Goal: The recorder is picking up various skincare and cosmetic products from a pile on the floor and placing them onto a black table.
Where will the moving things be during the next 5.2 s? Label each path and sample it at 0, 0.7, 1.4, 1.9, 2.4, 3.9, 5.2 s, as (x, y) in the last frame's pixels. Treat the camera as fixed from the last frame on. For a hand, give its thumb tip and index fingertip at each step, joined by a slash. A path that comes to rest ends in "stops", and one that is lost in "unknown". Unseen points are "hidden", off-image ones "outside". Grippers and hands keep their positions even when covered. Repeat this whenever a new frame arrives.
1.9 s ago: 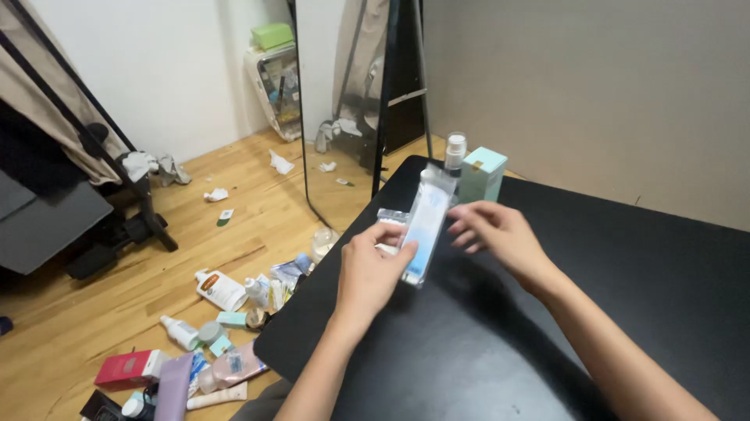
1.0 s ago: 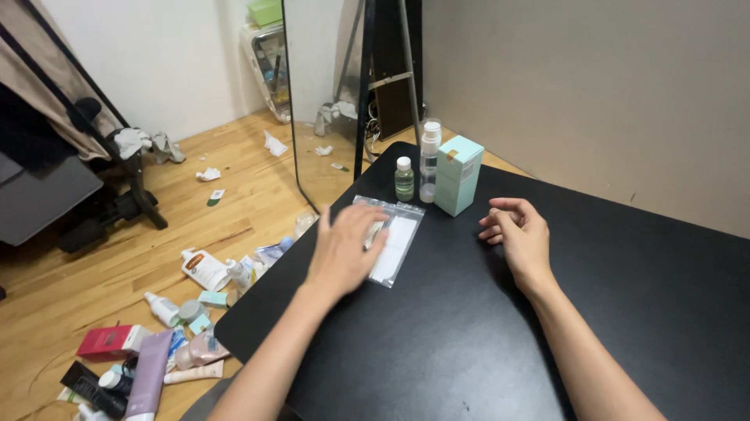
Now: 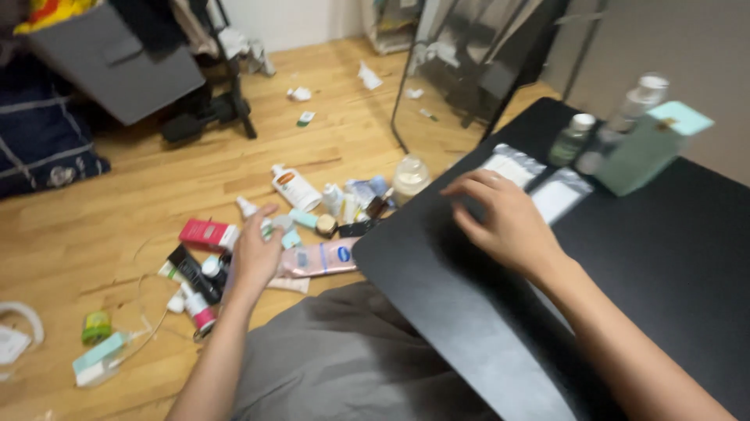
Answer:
pink Vaseline tube: (321, 258) (321, 258) (306, 257) (301, 245) (284, 179) (511, 136) outside
left hand: (279, 229)/(274, 208) (248, 262)/(247, 250) (289, 285)/(277, 251) (285, 258)/(278, 249) (274, 202)/(267, 207) (476, 203)/(479, 156) (730, 287)/outside
right hand: (457, 210)/(451, 194) (345, 205)/(342, 206) (340, 208)/(341, 203) (342, 207)/(343, 204) (343, 205)/(347, 204) (509, 137)/(493, 117) outside

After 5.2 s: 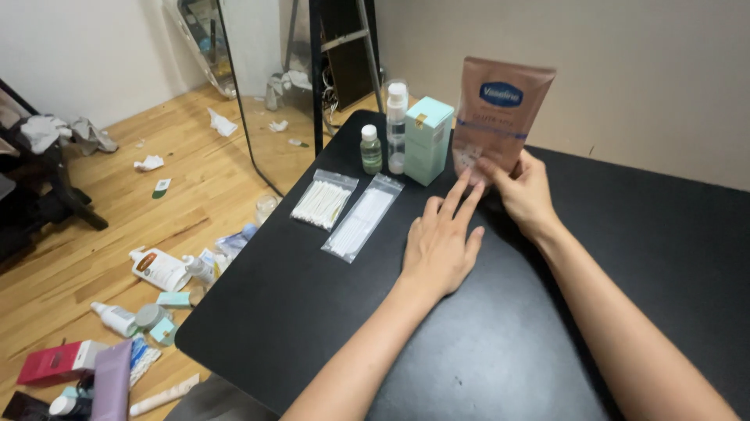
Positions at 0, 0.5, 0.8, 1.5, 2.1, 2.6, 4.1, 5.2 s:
clear dropper bottle with white cap: (200, 269) (200, 269) (200, 269) (200, 269) (200, 269) (200, 269) (187, 271) (113, 269)
left hand: (480, 235)/(479, 184) (478, 233)/(470, 192) (477, 230)/(468, 198) (239, 267)/(249, 247) (113, 335)/(124, 319) (153, 303)/(154, 296) (146, 304)/(150, 297) (104, 292)/(78, 286)
right hand: (482, 162)/(481, 149) (472, 175)/(486, 152) (478, 167)/(537, 120) (336, 208)/(328, 206) (150, 268)/(143, 268) (149, 263)/(150, 263) (141, 266)/(141, 261) (36, 262)/(36, 253)

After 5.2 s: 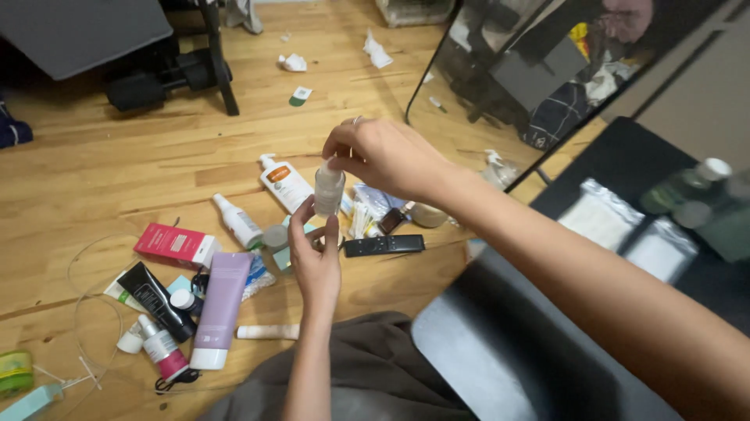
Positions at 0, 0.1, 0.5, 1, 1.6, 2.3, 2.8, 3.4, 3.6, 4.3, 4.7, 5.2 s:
long clear bag of white sticks: (659, 254) (659, 254) (659, 254) (659, 254) (659, 254) (659, 254) (662, 275) (667, 274) (666, 275) (647, 287) stops
clear dropper bottle with white cap: (328, 188) (341, 180) (431, 149) (625, 184) outside (747, 295) (743, 290) (739, 256) stops
left hand: (336, 217)/(310, 197) (348, 214)/(328, 192) (428, 214)/(459, 214) (643, 244)/(689, 255) outside outside outside/(743, 328) (747, 337)/(743, 330) (747, 337)/(744, 331) outside (443, 268)/(448, 256) (310, 311)/(307, 297)
right hand: (333, 169)/(332, 157) (348, 157)/(348, 146) (514, 132)/(510, 82) outside outside outside outside outside outside outside (725, 322)/(707, 298) (449, 273)/(434, 262)

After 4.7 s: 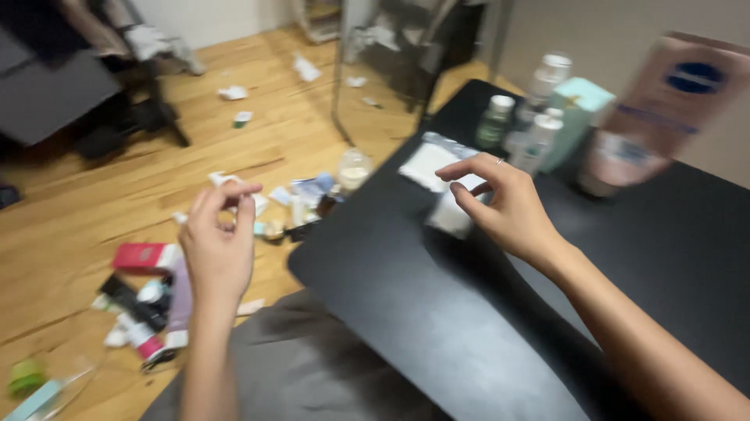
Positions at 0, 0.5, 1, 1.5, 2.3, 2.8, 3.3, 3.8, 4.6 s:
small mint cube box: (242, 249) (242, 249) (242, 249) (237, 252) (244, 220) (268, 210) (271, 198) (339, 138) (557, 186)
left hand: (248, 197)/(255, 189) (223, 276)/(222, 266) (226, 254)/(221, 239) (235, 259)/(218, 245) (233, 221)/(224, 212) (239, 207)/(251, 197) (225, 199)/(248, 186) (304, 179)/(318, 171) (398, 183)/(407, 176)
right hand: (456, 191)/(443, 177) (274, 206)/(268, 201) (273, 202)/(270, 200) (269, 209)/(269, 206) (272, 207)/(274, 203) (250, 217)/(236, 182) (258, 210)/(250, 182) (329, 159)/(333, 122) (554, 209)/(587, 182)

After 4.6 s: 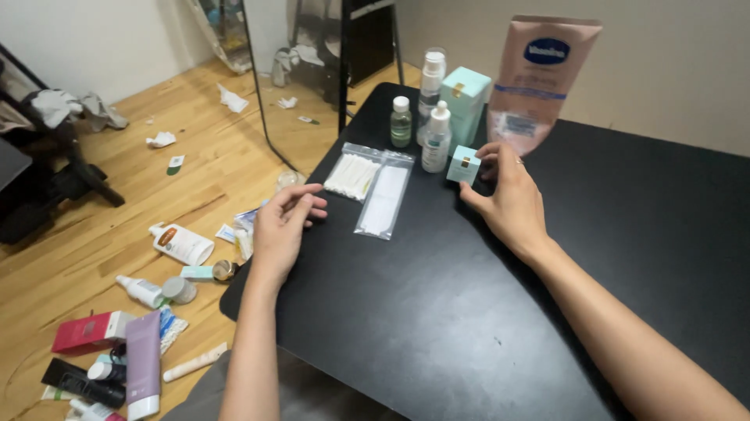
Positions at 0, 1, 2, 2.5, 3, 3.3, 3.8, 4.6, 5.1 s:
slim mint box: (197, 272) (197, 272) (197, 272) (197, 272) (186, 271) (181, 275) (178, 274) (165, 210) (212, 200)
left hand: (310, 196)/(319, 188) (317, 201)/(325, 195) (184, 313)/(190, 308) (184, 293)/(176, 263) (191, 285)/(187, 265) (203, 287)/(189, 276) (182, 284)/(177, 275) (128, 248)/(136, 222) (169, 231)/(188, 206)
right hand: (461, 187)/(482, 156) (473, 183)/(477, 161) (212, 226)/(208, 221) (199, 236)/(204, 230) (196, 238)/(205, 233) (198, 237)/(205, 232) (201, 236)/(206, 230) (199, 214)/(200, 210) (198, 210)/(196, 202)

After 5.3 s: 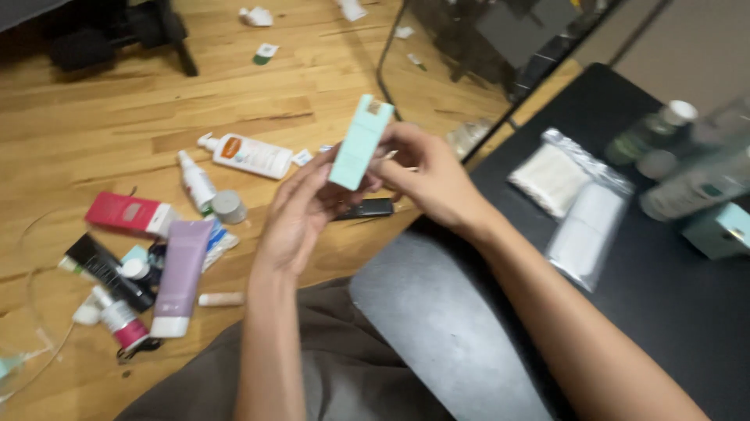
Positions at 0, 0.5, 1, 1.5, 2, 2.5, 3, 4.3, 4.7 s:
slim mint box: (361, 143) (404, 156) outside outside outside stops
small brown jar with gold lid: (297, 205) (297, 205) (297, 205) (297, 205) (297, 205) (297, 205) (297, 205) (327, 189) (354, 183)
left hand: (325, 167)/(347, 144) (382, 175)/(389, 156) (509, 261)/(505, 231) (509, 272)/(511, 250) (512, 270)/(514, 250) (412, 247)/(414, 231) (333, 253)/(331, 248) (306, 189)/(314, 185) (328, 190)/(343, 172)
right hand: (374, 162)/(369, 146) (418, 172)/(417, 159) outside outside outside (614, 284)/(633, 259) (369, 214)/(364, 204) (356, 202)/(360, 194) (345, 217)/(335, 163)

